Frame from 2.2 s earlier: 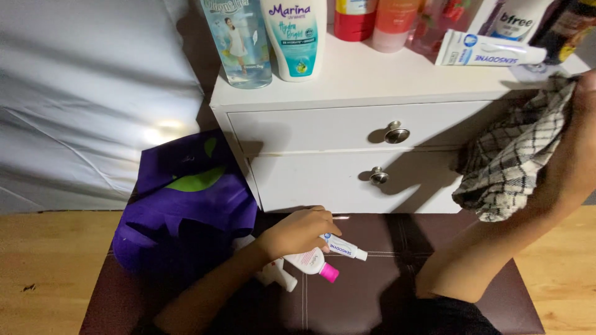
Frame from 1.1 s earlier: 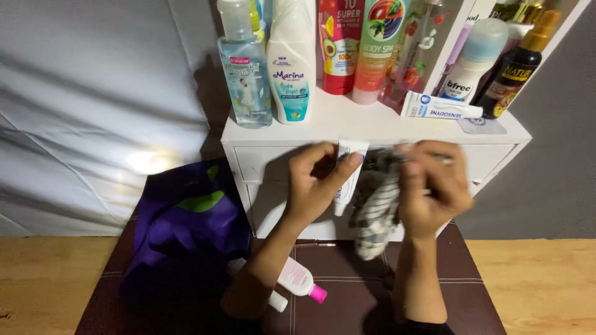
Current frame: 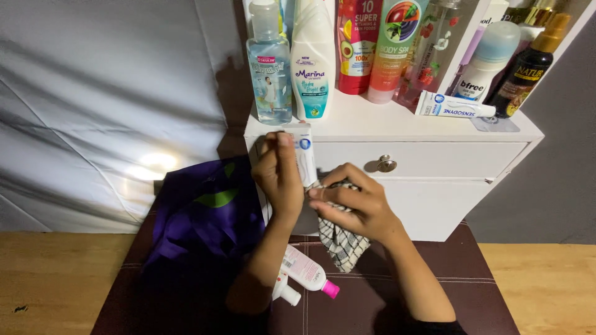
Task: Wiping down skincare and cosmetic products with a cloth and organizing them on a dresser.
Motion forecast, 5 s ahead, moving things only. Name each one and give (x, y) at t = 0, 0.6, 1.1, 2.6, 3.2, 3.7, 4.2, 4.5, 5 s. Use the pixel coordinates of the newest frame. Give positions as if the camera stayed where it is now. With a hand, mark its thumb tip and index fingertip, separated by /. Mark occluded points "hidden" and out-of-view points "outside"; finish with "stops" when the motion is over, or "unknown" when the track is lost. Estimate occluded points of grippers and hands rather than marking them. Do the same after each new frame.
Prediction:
small white Sensodyne toothpaste tube: (304, 158) (348, 170) (316, 155) (291, 152) (338, 166) (303, 154) (343, 165) (333, 167) (322, 156)
black and white checkered cloth: (342, 233) (354, 211) (328, 222) (315, 224) (342, 202) (331, 223) (351, 199) (346, 203) (342, 215)
left hand: (285, 137)/(296, 144) (346, 158)/(351, 162) (301, 139)/(311, 146) (262, 130)/(296, 115) (336, 150)/(345, 142) (286, 126)/(301, 144) (340, 147)/(338, 160) (332, 141)/(331, 158) (311, 134)/(315, 155)
right hand: (315, 204)/(319, 191) (365, 166)/(374, 162) (322, 183)/(328, 170) (303, 196)/(296, 187) (356, 158)/(359, 145) (313, 191)/(305, 180) (360, 153)/(361, 141) (347, 159)/(351, 143) (323, 192)/(318, 176)

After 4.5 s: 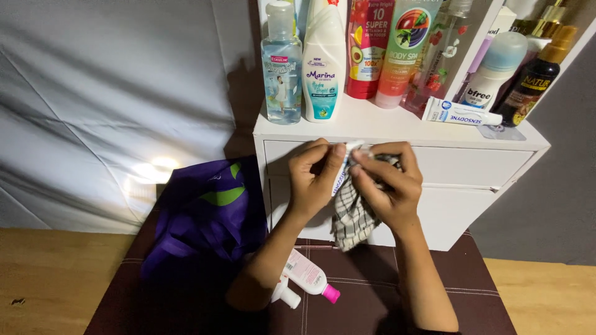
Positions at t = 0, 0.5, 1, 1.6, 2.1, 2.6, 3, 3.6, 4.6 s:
small white Sensodyne toothpaste tube: (342, 173) (331, 162) (346, 152) (343, 153) (332, 158) (333, 166) (349, 184) (303, 154) (338, 170)
black and white checkered cloth: (354, 209) (350, 221) (345, 214) (337, 215) (331, 220) (340, 220) (360, 223) (320, 229) (349, 215)
left hand: (343, 147)/(340, 164) (321, 140)/(324, 161) (334, 145)/(335, 162) (330, 145)/(325, 166) (319, 143)/(323, 158) (323, 145)/(328, 159) (350, 157)/(358, 133) (287, 131)/(287, 111) (328, 159)/(343, 137)
right hand: (356, 166)/(361, 151) (331, 197)/(327, 181) (347, 169)/(352, 152) (339, 177)/(342, 162) (331, 179)/(336, 163) (335, 188)/(336, 174) (365, 161)/(365, 144) (311, 198)/(312, 185) (349, 171)/(362, 153)

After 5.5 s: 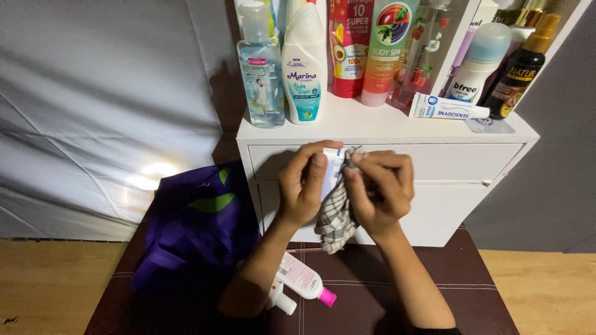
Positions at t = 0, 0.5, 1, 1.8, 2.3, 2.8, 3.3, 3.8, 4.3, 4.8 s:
small white Sensodyne toothpaste tube: (331, 173) (336, 177) (308, 162) (333, 162) (290, 167) (319, 177) (295, 162) (304, 165) (337, 161) (273, 166)
black and white checkered cloth: (337, 210) (341, 212) (344, 242) (339, 221) (339, 246) (345, 228) (331, 239) (327, 234) (340, 223) (323, 250)
left hand: (321, 156)/(336, 146) (323, 158)/(336, 149) (289, 141)/(305, 131) (329, 159)/(338, 150) (266, 142)/(288, 131) (301, 153)/(325, 147) (267, 140)/(294, 132) (279, 147)/(303, 139) (331, 159)/(344, 147) (240, 146)/(262, 131)
right hand: (353, 164)/(361, 155) (362, 161)/(371, 155) (314, 212)/(310, 199) (335, 177)/(341, 163) (304, 217)/(298, 204) (325, 192)/(324, 180) (304, 206)/(302, 192) (309, 205)/(306, 193) (346, 171)/(352, 160) (293, 223)/(289, 209)

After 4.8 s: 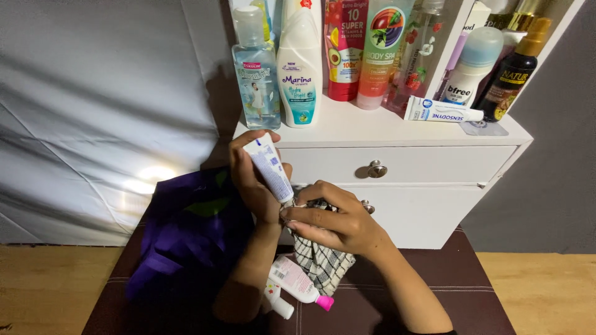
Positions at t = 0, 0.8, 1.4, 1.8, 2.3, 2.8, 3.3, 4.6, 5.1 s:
small white Sensodyne toothpaste tube: (271, 169) (338, 171) (272, 171) (334, 171) (318, 168) (290, 168) hidden (359, 162) (378, 148)
black and white checkered cloth: (321, 253) (342, 230) (314, 251) (335, 235) (329, 235) (314, 247) (348, 221) (381, 212) (462, 188)
left hand: (237, 149)/(260, 134) (333, 171)/(340, 172) (245, 147)/(260, 137) (318, 164)/(335, 167) (305, 165)/(321, 153) (246, 157)/(290, 107) (322, 195)/(365, 137) (335, 166)/(333, 144) (351, 160)/(347, 156)
right hand: (291, 227)/(287, 213) (349, 170)/(354, 163) (289, 223)/(285, 209) (332, 191)/(337, 183) (323, 186)/(332, 177) (294, 216)/(297, 205) (366, 165)/(369, 161) (434, 152)/(429, 149) (535, 139)/(527, 144)

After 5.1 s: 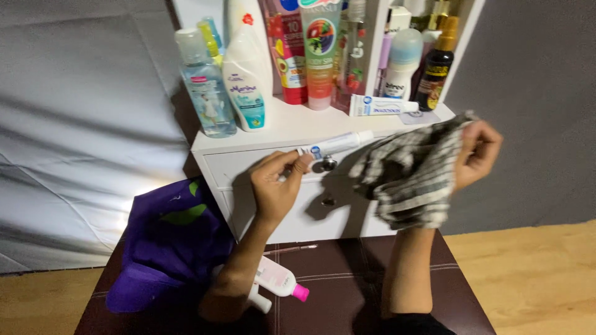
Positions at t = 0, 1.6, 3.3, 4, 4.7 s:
small white Sensodyne toothpaste tube: (335, 145) (392, 94) (385, 113) stops
black and white checkered cloth: (414, 174) (489, 169) hidden (317, 210) (328, 223)
pink double-ended eyebrow brush: (290, 248) (290, 248) (279, 238) (290, 159) (266, 164)
left hand: (309, 158)/(306, 155) (352, 102)/(349, 85) (272, 241)/(276, 229) (292, 169)/(275, 148) (250, 157)/(222, 155)
right hand: (468, 123)/(463, 128) (588, 178)/(585, 168) unknown

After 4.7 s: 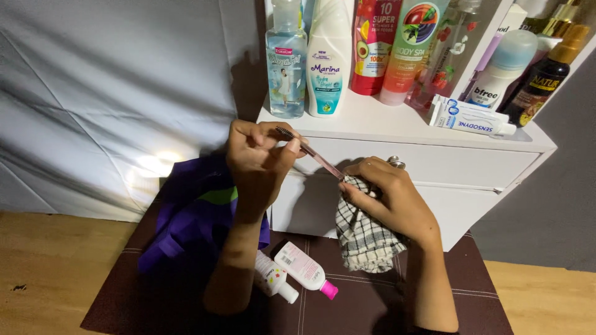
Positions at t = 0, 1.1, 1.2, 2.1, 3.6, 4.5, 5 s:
black and white checkered cloth: (366, 228) (365, 218) (366, 218) (371, 230) (364, 214) stops
pink double-ended eyebrow brush: (311, 154) (293, 138) (295, 138) (288, 136) (399, 200) (390, 206) (394, 202)
left hand: (297, 143)/(268, 136) (293, 136)/(295, 132) (296, 137)/(297, 134) (296, 140)/(297, 135) (327, 141)/(332, 132) (333, 147)/(337, 136) (325, 140)/(328, 132)
right hand: (342, 189)/(347, 176) (349, 178)/(350, 162) (348, 180)/(351, 163) (346, 186)/(349, 174) (366, 157)/(380, 163) (346, 172)/(364, 170) (369, 155)/(383, 167)

